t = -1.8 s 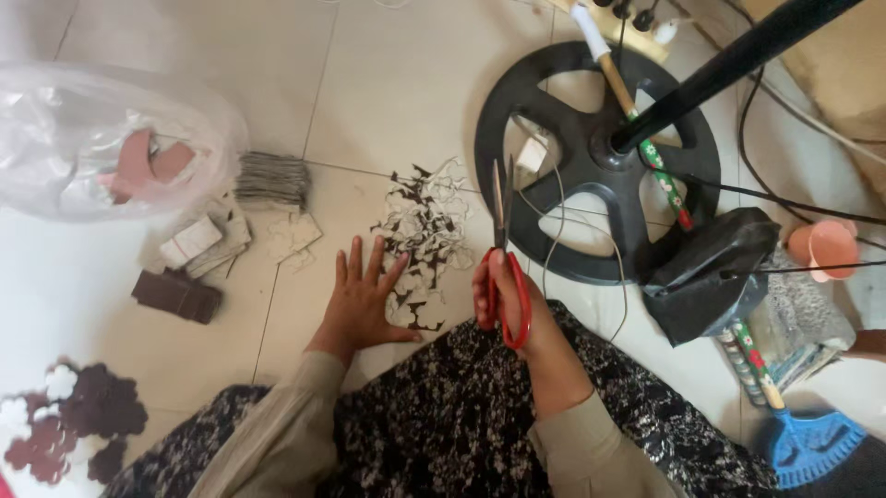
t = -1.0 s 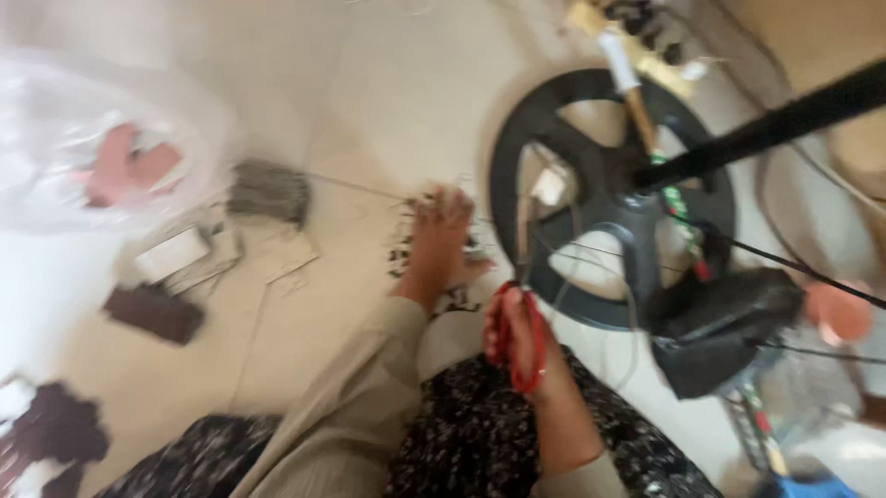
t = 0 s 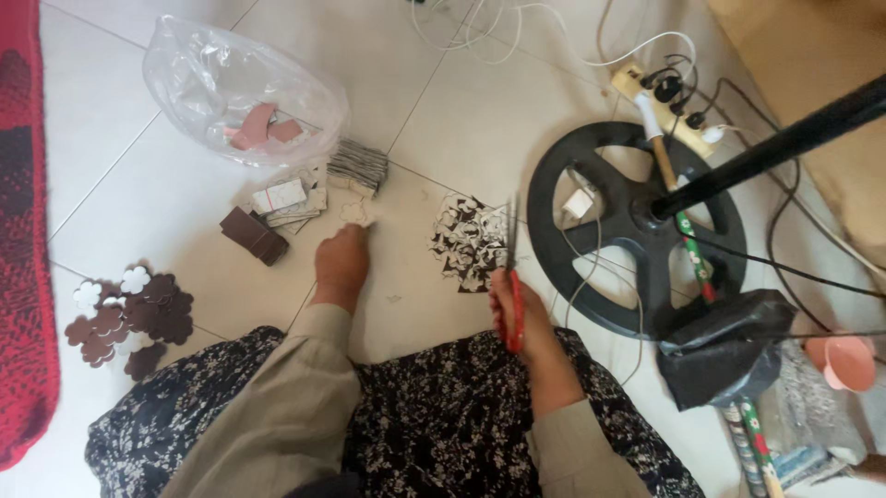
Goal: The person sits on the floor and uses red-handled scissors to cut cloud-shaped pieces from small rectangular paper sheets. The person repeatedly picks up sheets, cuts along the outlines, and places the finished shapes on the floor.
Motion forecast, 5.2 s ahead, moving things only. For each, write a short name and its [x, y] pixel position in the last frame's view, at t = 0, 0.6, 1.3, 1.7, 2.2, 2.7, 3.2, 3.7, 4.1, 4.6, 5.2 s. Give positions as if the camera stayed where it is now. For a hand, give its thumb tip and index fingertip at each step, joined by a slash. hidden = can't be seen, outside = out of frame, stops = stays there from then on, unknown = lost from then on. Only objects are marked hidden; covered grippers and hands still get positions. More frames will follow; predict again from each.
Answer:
red-handled scissors: [509, 273] [508, 284] [521, 284] [471, 351] [452, 336] [456, 336] [458, 342] [446, 343] [452, 349] [454, 351] [468, 367]
paper sheet with two cloud outlines: [354, 213] [417, 216] [405, 247] [386, 236] [392, 246] [396, 250] [390, 242] [382, 227] [377, 218] [380, 216] [398, 235]
left hand: [364, 225]/[362, 226] [387, 274]/[384, 238] [448, 289]/[445, 277] [421, 288]/[418, 280] [411, 290]/[408, 279] [416, 295]/[409, 285] [405, 291]/[399, 273] [394, 285]/[392, 277] [403, 290]/[401, 271] [407, 298]/[412, 256] [432, 321]/[438, 307]
right hand: [498, 270]/[492, 298] [510, 295]/[469, 317] [473, 321]/[485, 311] [445, 389]/[433, 357] [431, 367]/[419, 353] [437, 371]/[419, 347] [433, 380]/[430, 363] [424, 382]/[432, 377] [425, 381]/[441, 385] [427, 385]/[445, 389] [460, 419]/[452, 398]

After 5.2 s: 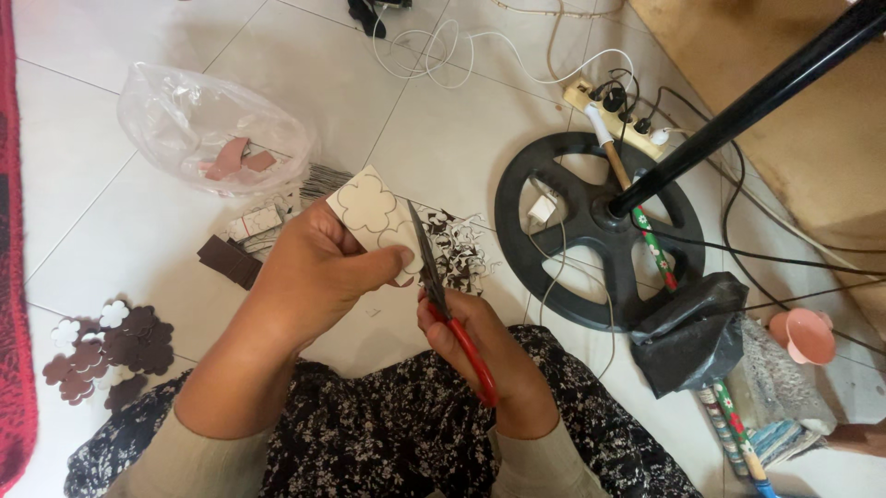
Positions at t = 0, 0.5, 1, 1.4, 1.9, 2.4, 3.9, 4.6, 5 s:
red-handled scissors: [439, 297] [445, 297] [453, 289] [466, 281] [483, 285] [485, 281] [483, 277] [468, 279] [458, 280]
paper sheet with two cloud outlines: [378, 221] [384, 220] [400, 224] [413, 223] [433, 242] [431, 240] [439, 254] [408, 243] [392, 240]
left hand: [404, 256]/[408, 244] [410, 251]/[411, 235] [425, 255]/[427, 231] [441, 244]/[442, 229] [460, 249]/[461, 252] [454, 250]/[460, 248] [463, 251]/[464, 244] [431, 248]/[432, 243] [415, 246]/[416, 237]
right hand: [432, 330]/[429, 332] [437, 324]/[438, 332] [446, 323]/[426, 310] [453, 307]/[442, 306] [477, 308]/[448, 297] [487, 316]/[457, 304] [463, 293]/[448, 292] [454, 296]/[447, 307] [440, 305]/[443, 313]

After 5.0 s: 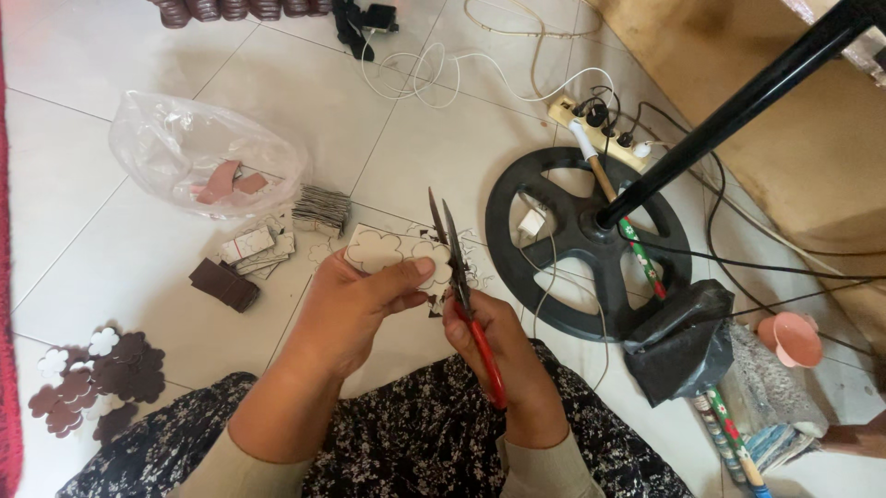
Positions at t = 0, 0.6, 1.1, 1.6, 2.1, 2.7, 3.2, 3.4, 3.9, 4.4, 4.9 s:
red-handled scissors: [462, 296] [468, 299] [469, 285] [459, 284] [465, 292] [480, 272] [490, 270] [510, 275] [439, 320] [426, 326] [430, 320]
paper sheet with two cloud outlines: [399, 259] [405, 254] [408, 233] [415, 215] [422, 221] [427, 240] [444, 274] [456, 284] [410, 240] [399, 241] [400, 240]
left hand: [421, 264]/[421, 256] [425, 262]/[429, 251] [431, 249]/[434, 239] [438, 246]/[445, 239] [444, 258]/[450, 250] [428, 277]/[400, 291] [430, 316]/[413, 320] [443, 315]/[436, 317] [397, 275]/[405, 276] [390, 280]/[394, 296] [394, 280]/[398, 296]
right hand: [446, 321]/[448, 328] [454, 323]/[456, 332] [453, 314]/[459, 325] [442, 306]/[444, 319] [454, 312]/[447, 323] [457, 280]/[448, 291] [453, 284]/[459, 287] [467, 289]/[469, 292] [422, 346]/[414, 337] [417, 350]/[399, 344] [418, 337]/[401, 335]

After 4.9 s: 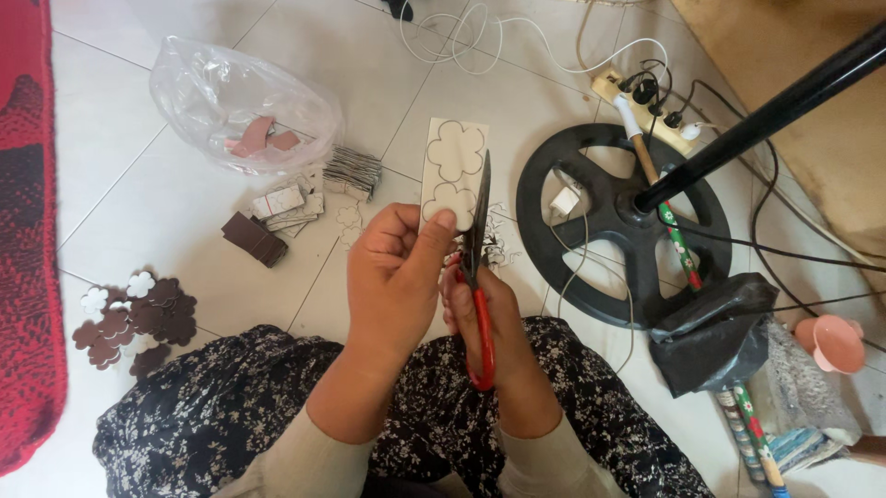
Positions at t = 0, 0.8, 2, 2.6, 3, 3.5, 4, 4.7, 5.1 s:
red-handled scissors: [472, 267] [471, 275] [475, 265] [485, 263] [490, 258] [494, 253] [488, 259] [492, 262] [486, 267]
paper sheet with two cloud outlines: [453, 174] [452, 183] [470, 189] [468, 195] [455, 213] [459, 216] [447, 211] [454, 210] [448, 205]
left hand: [444, 216]/[446, 234] [432, 221]/[427, 241] [444, 219]/[441, 235] [460, 223]/[446, 210] [468, 229]/[468, 216] [478, 233]/[475, 221] [460, 227]/[459, 207] [463, 227]/[468, 204] [453, 226]/[464, 196]
right hand: [461, 281]/[440, 281] [452, 301]/[457, 301] [462, 293]/[463, 298] [481, 291]/[460, 287] [489, 287]/[455, 277] [473, 270]/[460, 265] [472, 278]/[466, 286] [474, 282]/[471, 294] [471, 287]/[474, 298]

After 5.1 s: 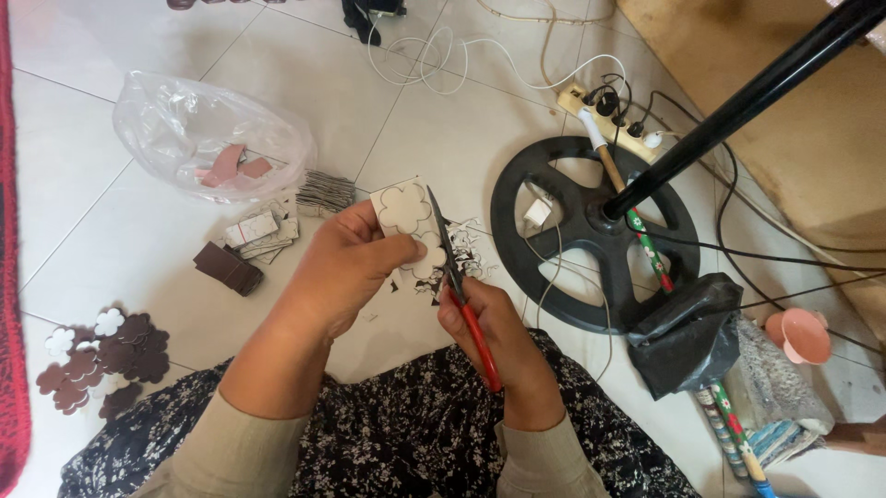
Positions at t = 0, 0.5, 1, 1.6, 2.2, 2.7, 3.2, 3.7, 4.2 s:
red-handled scissors: [454, 284] [456, 276] [465, 235] [470, 217] [457, 248] [457, 263] [467, 266] [462, 271] [463, 277]
paper sheet with two cloud outlines: [411, 225] [427, 206] [447, 160] [435, 160] [443, 182] [448, 195] [454, 202] [447, 205] [451, 209]
left hand: [417, 246]/[427, 216] [437, 245]/[432, 229] [435, 186]/[436, 191] [432, 183]/[437, 205] [433, 212]/[435, 224] [443, 222]/[447, 225] [453, 231]/[453, 240] [440, 234]/[443, 235] [442, 240]/[446, 238]
right hand: [439, 305]/[445, 316] [437, 290]/[437, 297] [450, 240]/[446, 251] [439, 192]/[435, 195] [439, 263]/[434, 261] [440, 273]/[430, 270] [449, 277]/[441, 277] [443, 284]/[441, 292] [445, 293]/[443, 298]

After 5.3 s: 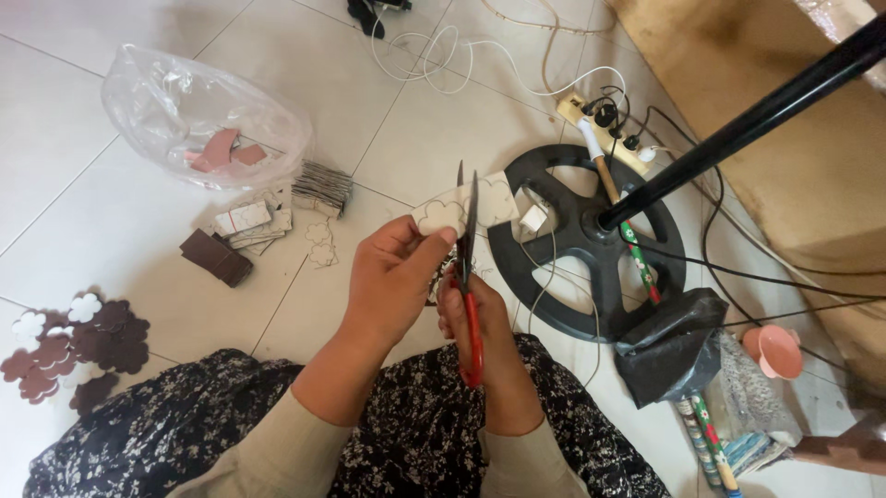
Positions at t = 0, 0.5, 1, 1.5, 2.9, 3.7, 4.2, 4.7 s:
red-handled scissors: [465, 270] [456, 275] [453, 280] [445, 291] [463, 290] [458, 292] [453, 293] [463, 280]
paper sheet with two cloud outlines: [464, 208] [453, 216] [451, 228] [439, 245] [466, 230] [455, 238] [448, 252] [461, 229]
left hand: [446, 234]/[454, 233] [430, 237]/[425, 255] [425, 241]/[414, 255] [410, 249]/[394, 264] [453, 259]/[454, 278] [433, 262]/[437, 276] [417, 263]/[417, 285] [445, 241]/[455, 239]
right hand: [448, 287]/[437, 290] [440, 292]/[434, 304] [437, 300]/[433, 308] [430, 317]/[435, 325] [451, 309]/[431, 301] [439, 316]/[442, 322] [435, 323]/[444, 327] [443, 299]/[438, 301]

